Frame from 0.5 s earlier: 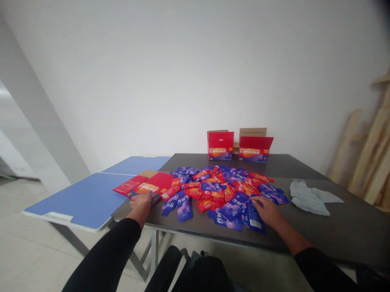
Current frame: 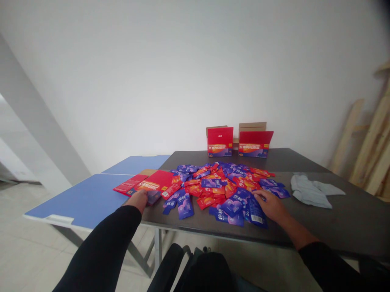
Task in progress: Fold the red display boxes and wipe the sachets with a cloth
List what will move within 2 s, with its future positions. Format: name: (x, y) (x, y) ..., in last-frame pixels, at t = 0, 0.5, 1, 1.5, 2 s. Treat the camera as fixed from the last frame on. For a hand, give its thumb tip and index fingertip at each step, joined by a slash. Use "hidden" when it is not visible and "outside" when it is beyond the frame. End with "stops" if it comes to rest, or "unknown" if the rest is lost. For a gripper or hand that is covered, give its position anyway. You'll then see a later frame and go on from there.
red display box: (144, 177) (143, 167) (141, 158) (212, 155) (243, 152)
right hand: (255, 195)/(251, 195) (254, 194)/(250, 195) (251, 195)/(247, 194) (243, 193)/(239, 193) (256, 185)/(255, 180)

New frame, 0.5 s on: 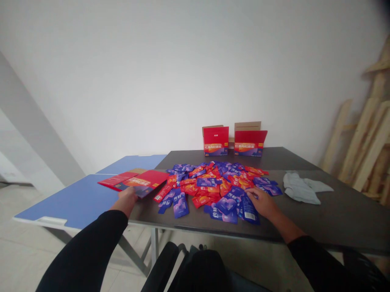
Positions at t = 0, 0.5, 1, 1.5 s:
red display box: (139, 167) (137, 158) (208, 154) (238, 151)
right hand: (248, 192)/(244, 193) (245, 193)/(241, 192) (237, 191)/(234, 192) (249, 183)/(249, 179)

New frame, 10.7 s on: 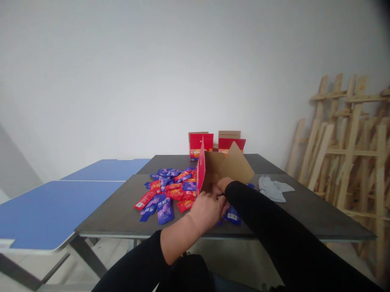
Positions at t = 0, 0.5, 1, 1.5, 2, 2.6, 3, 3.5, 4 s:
red display box: (221, 174) (222, 174) (222, 170) (219, 177) (210, 177) (211, 178) (210, 177) (209, 172) (202, 146)
left hand: (226, 205)/(221, 203) (227, 208)/(219, 200) (224, 195)/(221, 197) (216, 194)/(214, 193) (198, 188)/(199, 186) (184, 184)/(186, 173) (182, 185)/(182, 173) (182, 193)/(182, 185) (194, 201)/(197, 197)

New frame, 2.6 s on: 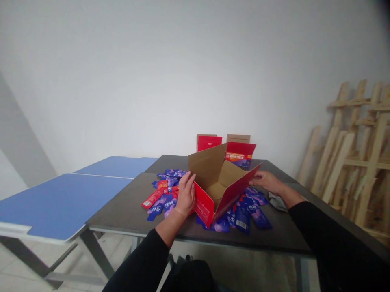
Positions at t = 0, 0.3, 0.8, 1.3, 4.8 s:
red display box: (220, 182) (219, 181) (218, 175) (211, 149) (187, 147)
left hand: (192, 186)/(195, 175) (190, 187)/(191, 174) (190, 194)/(190, 186) (201, 204)/(204, 199) (204, 209)/(205, 204)
right hand: (249, 183)/(245, 178) (247, 184)/(246, 181) (247, 174)/(248, 171) (233, 148)/(238, 150) (198, 162)/(199, 161)

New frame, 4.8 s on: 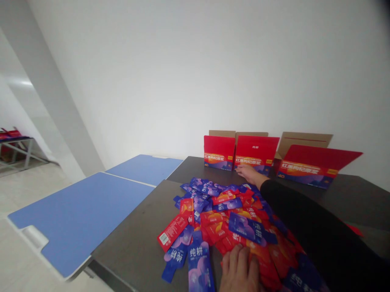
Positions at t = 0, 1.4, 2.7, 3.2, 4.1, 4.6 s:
pile of red and purple sachets: (230, 227) (230, 227) (230, 227) (241, 222) (235, 213) (230, 205)
left hand: (255, 269)/(256, 259) (255, 269)/(256, 252) outside outside/(309, 283) (285, 283)/(277, 243) (269, 267)/(265, 233)
right hand: (236, 171)/(236, 170) outside unknown

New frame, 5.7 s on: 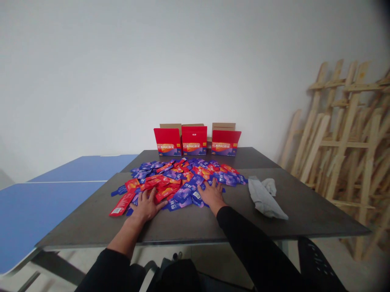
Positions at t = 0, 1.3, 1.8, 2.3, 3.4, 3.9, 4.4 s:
left hand: (166, 199)/(155, 187) (216, 208)/(217, 196) (215, 202)/(212, 191) (208, 195)/(207, 186) (209, 184)/(211, 183) stops
right hand: (199, 186)/(205, 182) (218, 182)/(216, 180) (224, 185)/(230, 176) (225, 185)/(231, 177) (211, 183)/(209, 182) unknown

